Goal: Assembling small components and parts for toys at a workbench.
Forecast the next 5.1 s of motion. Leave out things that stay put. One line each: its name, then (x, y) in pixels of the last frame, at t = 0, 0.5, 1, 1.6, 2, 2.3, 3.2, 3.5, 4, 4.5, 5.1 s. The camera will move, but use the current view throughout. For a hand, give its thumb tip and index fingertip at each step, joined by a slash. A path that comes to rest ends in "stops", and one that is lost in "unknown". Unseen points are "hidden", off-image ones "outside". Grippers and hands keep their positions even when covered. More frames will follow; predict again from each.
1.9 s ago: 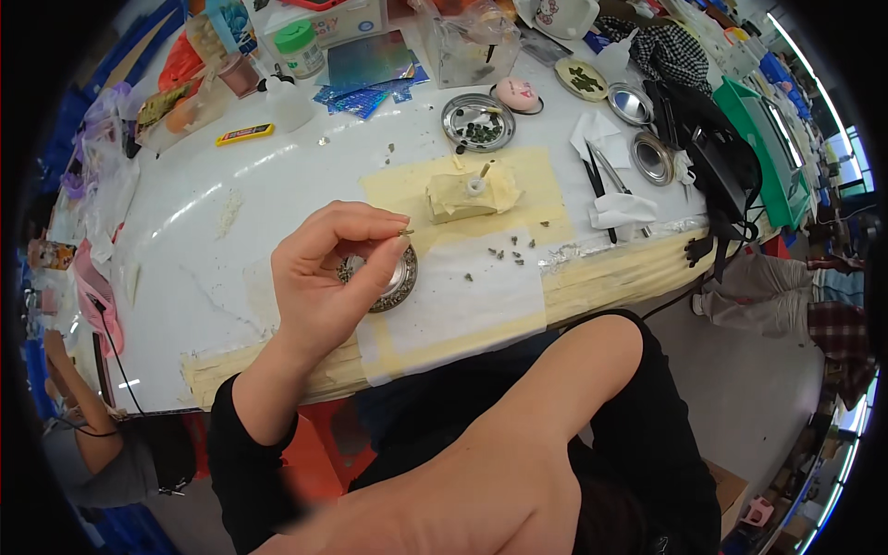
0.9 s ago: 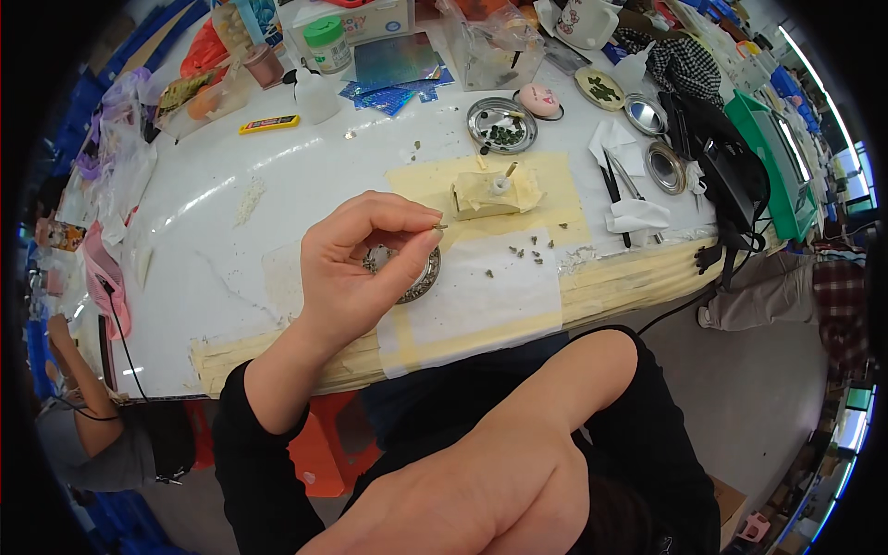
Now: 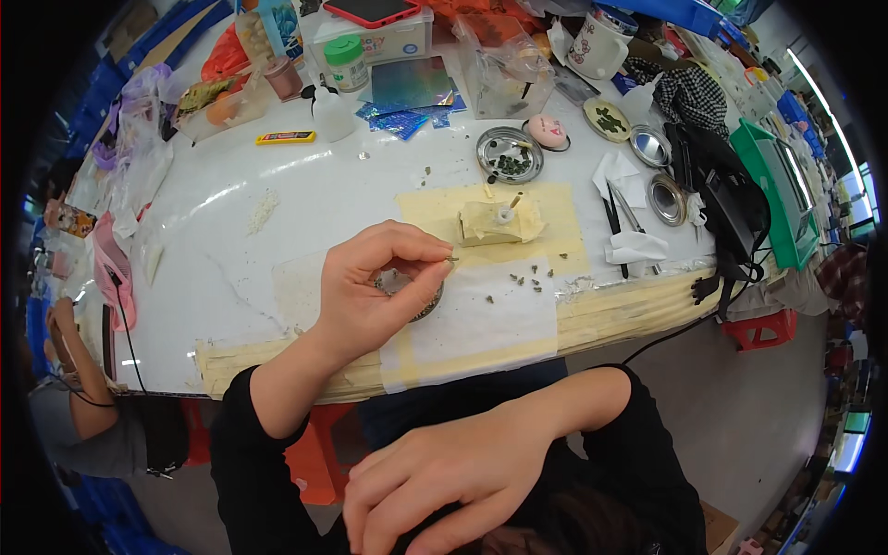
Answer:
blue plastic tray of parts: (676, 12) (676, 12) (676, 12) (676, 12) (676, 12) (676, 12) (676, 12) (676, 12) (676, 12) outside outside
tiny metal stud: (452, 258) (478, 240) (484, 249) (483, 250) (482, 247) (483, 247) (476, 238) (430, 196) hidden hidden hidden
thin glue applicator stick: (513, 203) (513, 203) (513, 203) (508, 206) (528, 208) (512, 225) (509, 207) (514, 209) (514, 209) hidden hidden
left hand: (437, 271)/(441, 257) (459, 257)/(462, 247) (465, 263)/(473, 248) (467, 260)/(474, 247) (464, 260)/(470, 246) (465, 261)/(473, 244) (457, 249)/(464, 233) (421, 204)/(420, 198) (421, 125)/(414, 135) outside outside
right hand: outside (629, 257)/(617, 253) (540, 197)/(544, 194) (517, 211)/(523, 199) (539, 209)/(547, 199) (538, 218)/(535, 214) (519, 210)/(526, 196) (584, 180)/(592, 159) (714, 33)/(705, 29) outside/(694, 14) (716, 14)/(709, 14)

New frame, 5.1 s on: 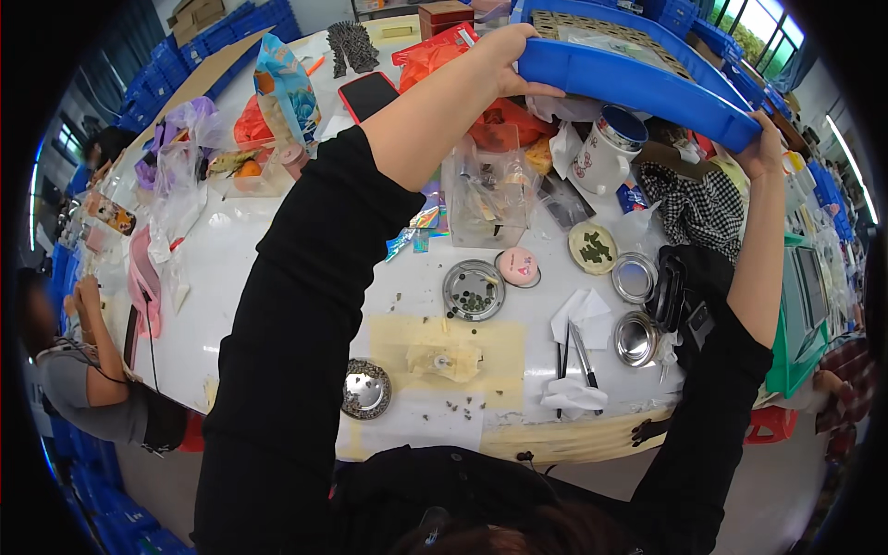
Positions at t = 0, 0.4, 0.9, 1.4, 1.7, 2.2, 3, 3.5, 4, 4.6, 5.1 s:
blue plastic tray of parts: (631, 67) (702, 68) outside (278, 549) (264, 554) (279, 536) (261, 479) stops
left hand: (538, 37)/(546, 43) outside unknown
right hand: (747, 106)/(738, 106) (822, 142)/(812, 134) (827, 378)/(817, 385) outside/(374, 553) outside/(303, 526) (307, 492)/(272, 474) (294, 416)/(275, 395) (294, 430)/(290, 394) (283, 437)/(274, 396) (363, 492)/(351, 477) (568, 300)/(574, 297)

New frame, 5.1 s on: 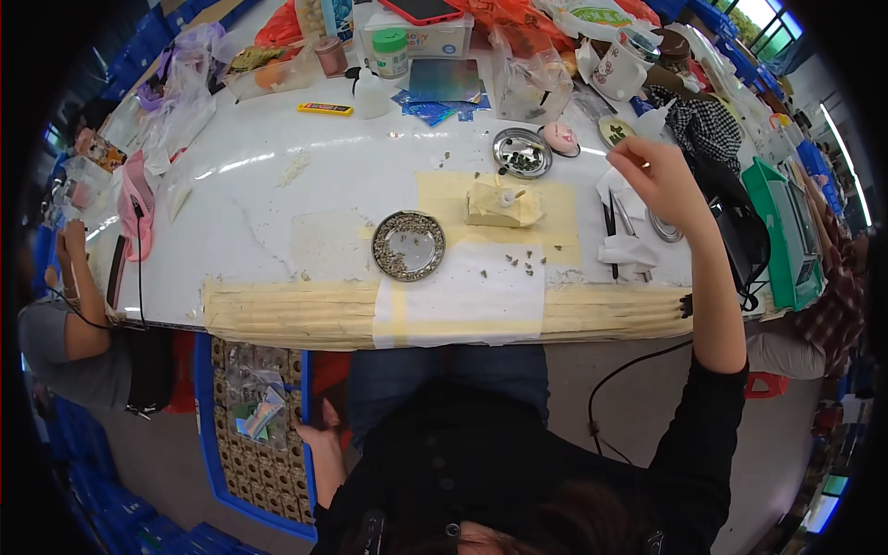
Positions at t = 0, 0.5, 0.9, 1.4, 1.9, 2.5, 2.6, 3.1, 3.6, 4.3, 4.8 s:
blue plastic tray of parts: (258, 427) (236, 421) stops
small clear plastic bag: (592, 107) (591, 107) (461, 107) (320, 212) (268, 188) (275, 194) (271, 194) (258, 229) (266, 224) (269, 209) (266, 208)
left hand: (294, 414)/(309, 401) (289, 379)/(300, 370) (274, 262)/(282, 248) (309, 198)/(320, 195) (258, 188)/(269, 189) (257, 191)/(257, 190) (262, 202)/(255, 204) (258, 214)/(246, 218) (269, 209)/(260, 212) (274, 191)/(266, 194) (269, 185)/(263, 184)
right hand: (615, 161)/(617, 164) (606, 110)/(605, 108) (500, 107)/(494, 101) (309, 171)/(319, 179) (266, 195)/(279, 197) (273, 156)/(283, 156) (272, 162)/(283, 165) (300, 178)/(304, 160) (300, 167)/(297, 165) (264, 179)/(265, 175) (259, 151)/(259, 164)

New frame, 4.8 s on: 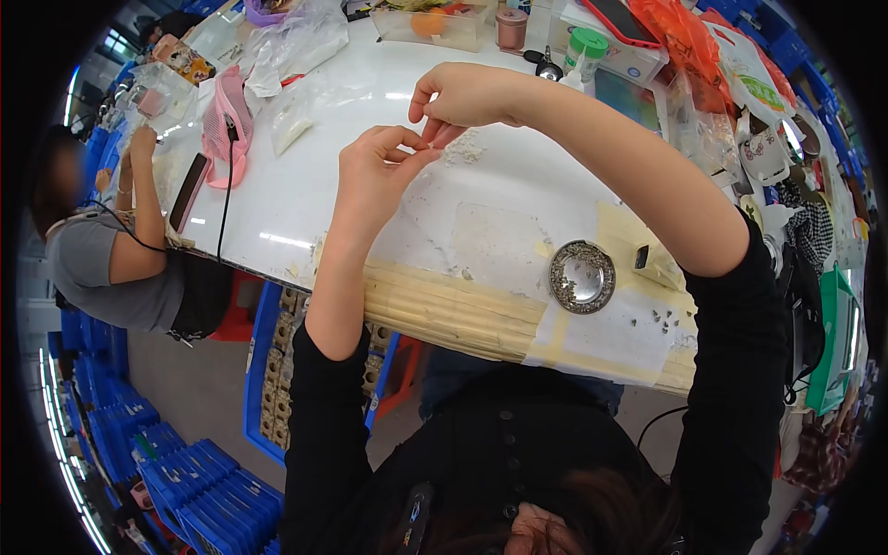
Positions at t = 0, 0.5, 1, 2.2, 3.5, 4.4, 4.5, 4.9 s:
small clear plastic bag: (420, 175) (410, 174) (388, 180) (418, 171) (417, 154) (397, 190) (396, 189) (415, 187)
bunch of small white beads: (462, 148) (462, 148) hidden (428, 141) (433, 135) (394, 201) (393, 202) (411, 202)
left hand: (433, 153)/(424, 148) (417, 152)/(406, 148) (393, 167)/(379, 170) (432, 157)/(420, 155) (413, 146)/(405, 139) (390, 180)/(371, 175) (398, 173)/(373, 170) (428, 168)/(402, 160)
right hand: (430, 110)/(421, 123) (422, 91)/(413, 104) (442, 157)/(431, 137) (426, 136)/(421, 135) (431, 120)/(438, 123) (462, 164)/(419, 161) (475, 169)/(432, 166) (474, 156)/(460, 158)

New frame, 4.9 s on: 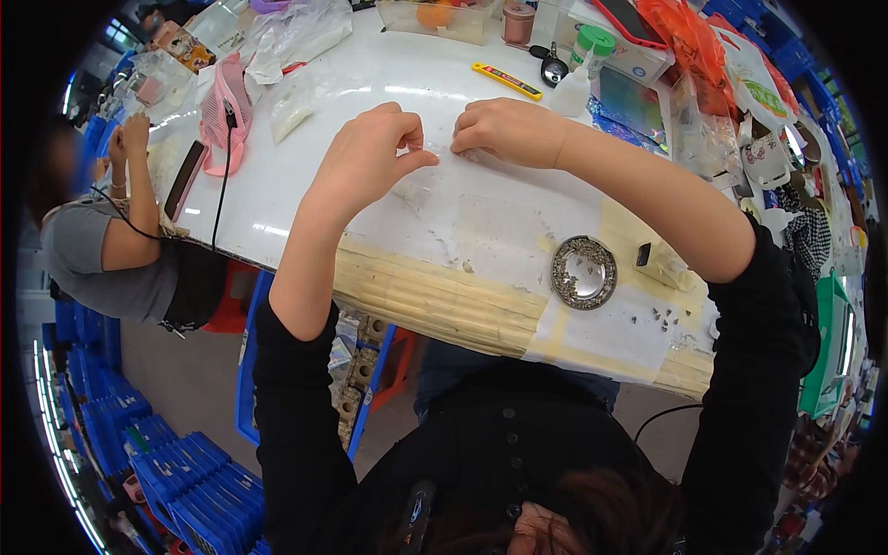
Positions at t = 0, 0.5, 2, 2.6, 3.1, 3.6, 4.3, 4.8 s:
small clear plastic bag: (416, 178) (426, 174) (418, 164) (403, 184) (420, 175) (423, 172) (397, 156) (412, 160)
bunch of small white beads: (412, 193) (423, 187) (417, 175) (399, 197) (417, 186) (421, 183) (398, 167) (415, 169)
left hand: (430, 159)/(403, 150) (443, 160)/(422, 153) (423, 158)/(397, 154) (410, 174)/(384, 163) (442, 158)/(422, 152) (439, 152)/(423, 145) (397, 148)/(377, 146) (412, 159)/(391, 155)
right hand: (475, 148)/(461, 151) (441, 124)/(436, 121) (488, 159)/(459, 144) (493, 164)/(477, 161) (452, 122)/(445, 118) (440, 109)/(435, 117) (498, 164)/(456, 141) (506, 195)/(465, 180)

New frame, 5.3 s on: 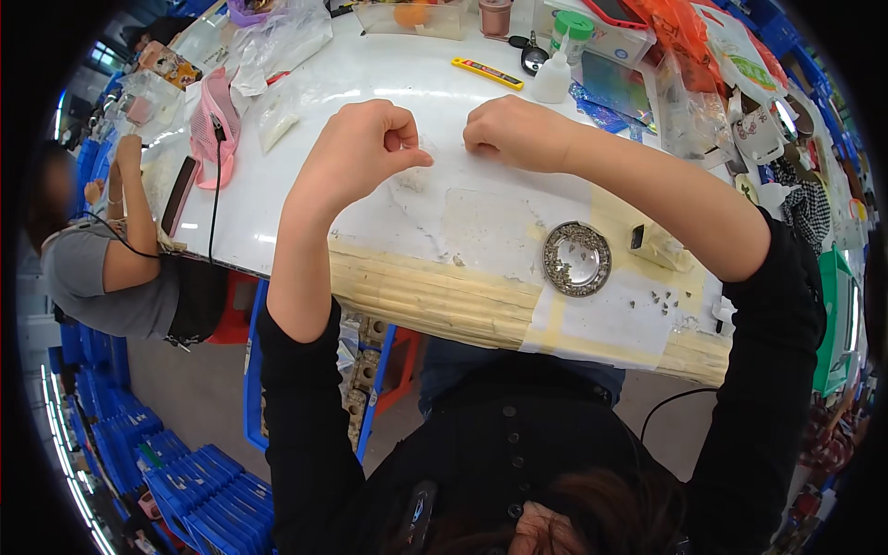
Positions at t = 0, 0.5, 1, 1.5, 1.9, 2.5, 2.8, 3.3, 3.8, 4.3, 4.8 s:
small clear plastic bag: (412, 169) (423, 164) (403, 156) (414, 163) (417, 167) (442, 183) (452, 180) (447, 171) (437, 172) (442, 176) (439, 169)
bunch of small white beads: (409, 182) (421, 173) (401, 167) (414, 175) (417, 178) (438, 192) (447, 190) (444, 184) stops
left hand: (420, 161)/(397, 151) (442, 147)/(422, 138) (407, 149)/(383, 146) (416, 155)/(395, 153) (421, 160)/(399, 156) (459, 170)/(435, 163) (469, 167)/(445, 160) (451, 163)/(429, 157) (443, 166)/(417, 159) (456, 163)/(433, 156) (445, 165)/(416, 159)
right hand: (486, 149)/(480, 146) (433, 120)/(426, 124) (483, 157)/(455, 149) (507, 181)/(469, 159) (512, 190)/(477, 181) (498, 141)/(490, 140) (463, 134)/(455, 135) (491, 128)/(495, 119) (503, 150)/(504, 144) (453, 136)/(452, 136) (489, 151)/(493, 141)

